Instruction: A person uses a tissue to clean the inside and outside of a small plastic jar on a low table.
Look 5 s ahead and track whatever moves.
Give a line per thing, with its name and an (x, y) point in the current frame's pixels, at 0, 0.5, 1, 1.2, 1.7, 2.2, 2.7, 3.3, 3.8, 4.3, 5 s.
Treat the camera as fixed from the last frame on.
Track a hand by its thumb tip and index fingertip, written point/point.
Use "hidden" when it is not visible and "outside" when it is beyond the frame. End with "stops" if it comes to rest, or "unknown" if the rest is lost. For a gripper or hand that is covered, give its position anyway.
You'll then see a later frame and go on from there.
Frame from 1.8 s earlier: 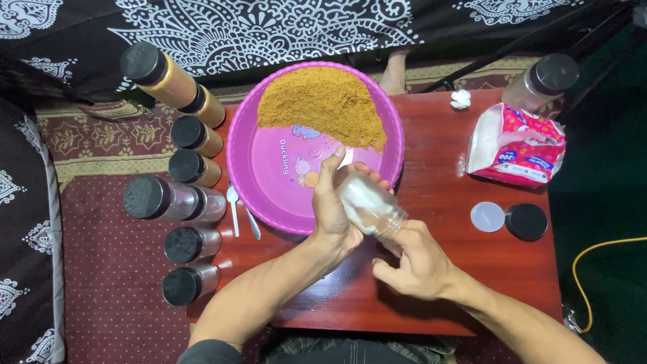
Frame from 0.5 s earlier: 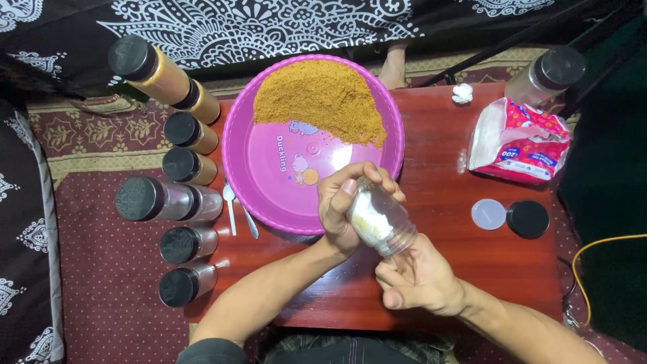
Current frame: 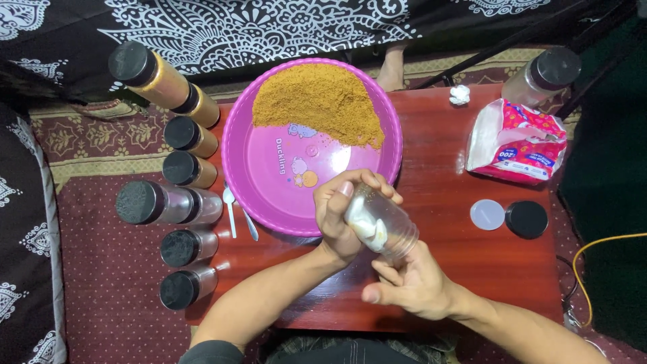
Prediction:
open clear plastic jar: (381, 221) (370, 217) (369, 221) (372, 223) (379, 196) (368, 209) (374, 220) (386, 211) (382, 199) (375, 205) (377, 205)
stained crumpled white tissue: (367, 223) (362, 219) (356, 223) (359, 224) (371, 184) (362, 197) (363, 208) (374, 219) (375, 187) (363, 199) (367, 209)
left hand: (347, 190)/(374, 186) (331, 175)/(366, 178) (335, 188)/(368, 182) (343, 193)/(372, 183) (321, 140)/(384, 150) (300, 156)/(365, 171) (297, 168)/(367, 190) (370, 194)/(395, 178) (361, 148)/(373, 163) (313, 156)/(369, 167) (327, 167)/(378, 174)
right hand: (367, 296)/(353, 239) (417, 307)/(375, 219) (412, 296)/(364, 242) (380, 295)/(359, 248) (382, 224)/(375, 214) (375, 271)/(348, 217) (381, 305)/(358, 226) (394, 246)/(379, 226) (376, 241)/(360, 220) (381, 274)/(355, 209) (416, 248)/(377, 213)

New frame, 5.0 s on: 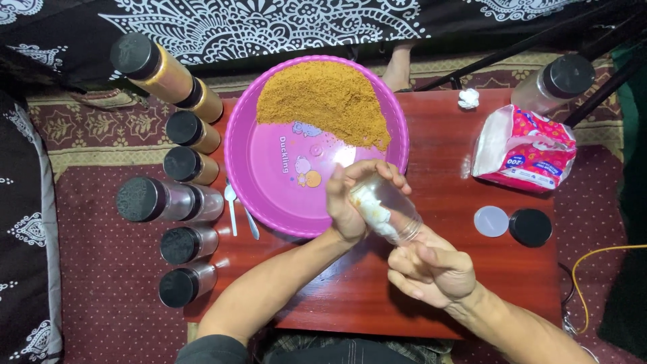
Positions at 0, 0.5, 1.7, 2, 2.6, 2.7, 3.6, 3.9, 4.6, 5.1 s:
open clear plastic jar: (385, 208) (412, 185) (396, 221) (390, 220) (411, 194) (404, 198) (396, 230) (397, 235) (418, 209) (398, 205)
stained crumpled white tissue: (374, 211) (398, 178) (377, 220) (377, 219) (402, 182) (398, 185) (377, 215) (374, 224) (404, 195) (392, 191)
left hand: (335, 167)/(388, 177) (372, 152)/(395, 141) (313, 168)/(374, 201) (329, 169)/(375, 203) (364, 144)/(407, 160) (346, 143)/(401, 160) (313, 186)/(401, 201) (319, 197)/(402, 213) (358, 157)/(396, 160) (383, 151)/(393, 170)
right hand: (423, 253)/(384, 216) (401, 216)/(385, 190) (418, 289)/(381, 226) (420, 269)/(388, 221) (397, 220)/(383, 202) (396, 222)/(398, 225) (396, 303)/(370, 232) (415, 311)/(378, 240) (400, 243)/(395, 215) (393, 239)/(375, 208)

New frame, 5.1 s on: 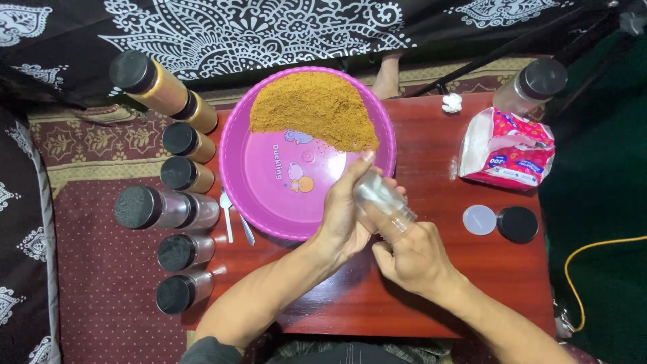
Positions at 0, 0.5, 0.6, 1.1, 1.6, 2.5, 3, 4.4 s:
open clear plastic jar: (383, 205) (385, 209) (385, 210) (381, 212) (412, 195) (380, 219) (380, 227) (382, 217)
stained crumpled white tissue: (378, 192) (377, 199) (374, 202) (367, 216) (393, 196) (370, 207) (366, 218) (377, 203)
left hand: (366, 154)/(377, 172) (369, 167)/(380, 173) (351, 163)/(381, 175) (324, 170)/(379, 182) (380, 173)/(395, 163) (310, 164)/(373, 186) (315, 181)/(382, 202) (321, 161)/(380, 183)
right hand: (381, 240)/(362, 210) (379, 273)/(357, 210) (388, 276)/(357, 213) (425, 254)/(376, 222) (404, 230)/(388, 206) (377, 283)/(354, 223) (386, 296)/(357, 235) (382, 266)/(354, 216)

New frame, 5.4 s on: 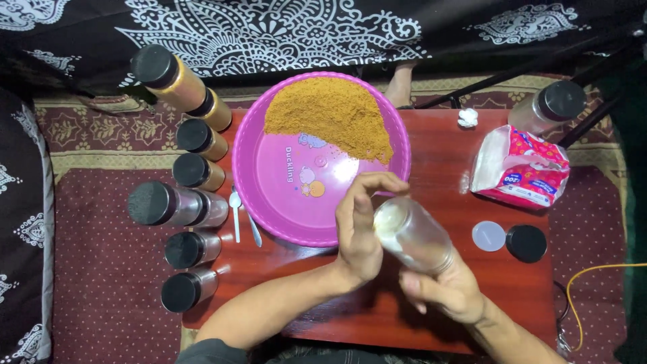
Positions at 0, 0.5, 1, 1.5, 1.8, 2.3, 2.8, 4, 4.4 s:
open clear plastic jar: (412, 235) (404, 230) (396, 230) (390, 220) (392, 223) (394, 226) (394, 224) (405, 230) (411, 221)
stained crumpled white tissue: (390, 224) (396, 213) (378, 220) (373, 216) (372, 222) (376, 219) (372, 208) (387, 214) (399, 199)
left hand: (358, 201)/(397, 189) (343, 166)/(400, 191) (329, 171)/(395, 194) (330, 166)/(384, 183) (338, 166)/(390, 185) (350, 164)/(397, 193) (346, 161)/(393, 186) (390, 184)/(406, 190) (399, 178)/(416, 181)
right hand: (408, 285)/(393, 245) (399, 263)/(372, 231) (382, 290)/(368, 236) (378, 284)/(371, 235) (379, 263)/(374, 217) (376, 263)/(371, 220) (373, 264)/(375, 214) (389, 242)/(381, 228) (395, 240)/(400, 235)

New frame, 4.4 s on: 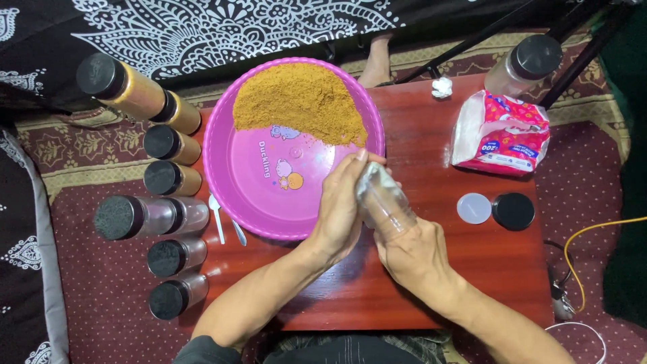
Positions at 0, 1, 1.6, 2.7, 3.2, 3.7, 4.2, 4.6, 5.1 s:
open clear plastic jar: (385, 202) (392, 197) (387, 208) (379, 199) (412, 156) (405, 154) (409, 158) (425, 151) (413, 161)
stained crumpled white tissue: (375, 180) (374, 180) (365, 196) (363, 187) (402, 142) (399, 148) (395, 150) (411, 136) (407, 149)
left hand: (367, 160)/(386, 159) (358, 183)/(382, 150) (351, 182)/(373, 177) (356, 180)/(348, 169) (387, 139)/(403, 110) (393, 122)/(403, 118) (387, 129)/(405, 122) (403, 132)/(411, 106) (397, 123)/(405, 119)
right hand: (374, 223)/(380, 217) (371, 233)/(370, 191) (364, 291)/(361, 213) (356, 285)/(357, 201) (376, 210)/(394, 146) (390, 210)/(384, 148) (391, 222)/(390, 150) (399, 210)/(404, 139) (392, 219)/(386, 155)

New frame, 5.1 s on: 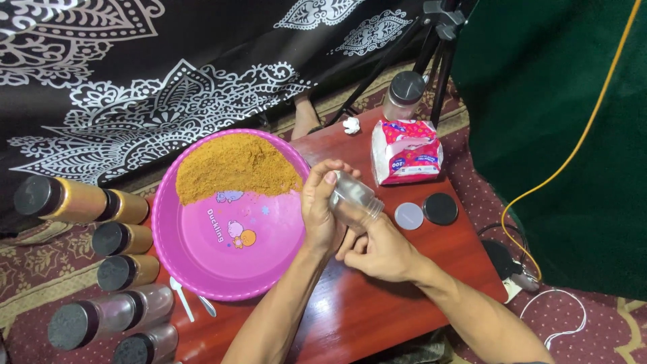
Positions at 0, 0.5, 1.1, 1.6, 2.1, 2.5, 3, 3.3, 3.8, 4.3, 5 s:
open clear plastic jar: (354, 201) (359, 207) (357, 196) (360, 198) (348, 192) (345, 197) (348, 205) (348, 214) (371, 199) (347, 222) (358, 214)
stained crumpled white tissue: (349, 191) (343, 199) (348, 189) (345, 196) (344, 196) (343, 201) (347, 205) (343, 211) (357, 198) (334, 222) (346, 212)
left hand: (330, 174)/(337, 167) (339, 197)/(347, 178) (332, 168)/(335, 166) (334, 180)/(334, 181) (313, 166)/(322, 165) (319, 173)/(318, 166) (326, 186)/(326, 169) (328, 201)/(329, 181) (347, 203)/(345, 162) (287, 184)/(339, 191) (330, 186)/(343, 172)
right hand: (355, 256)/(333, 200) (364, 270)/(342, 201) (347, 251)/(339, 192) (350, 246)/(340, 193) (352, 242)/(344, 205) (385, 237)/(348, 202) (399, 224)/(357, 208) (401, 221)/(357, 213) (384, 220)/(363, 207) (357, 272)/(332, 229) (380, 236)/(349, 213)

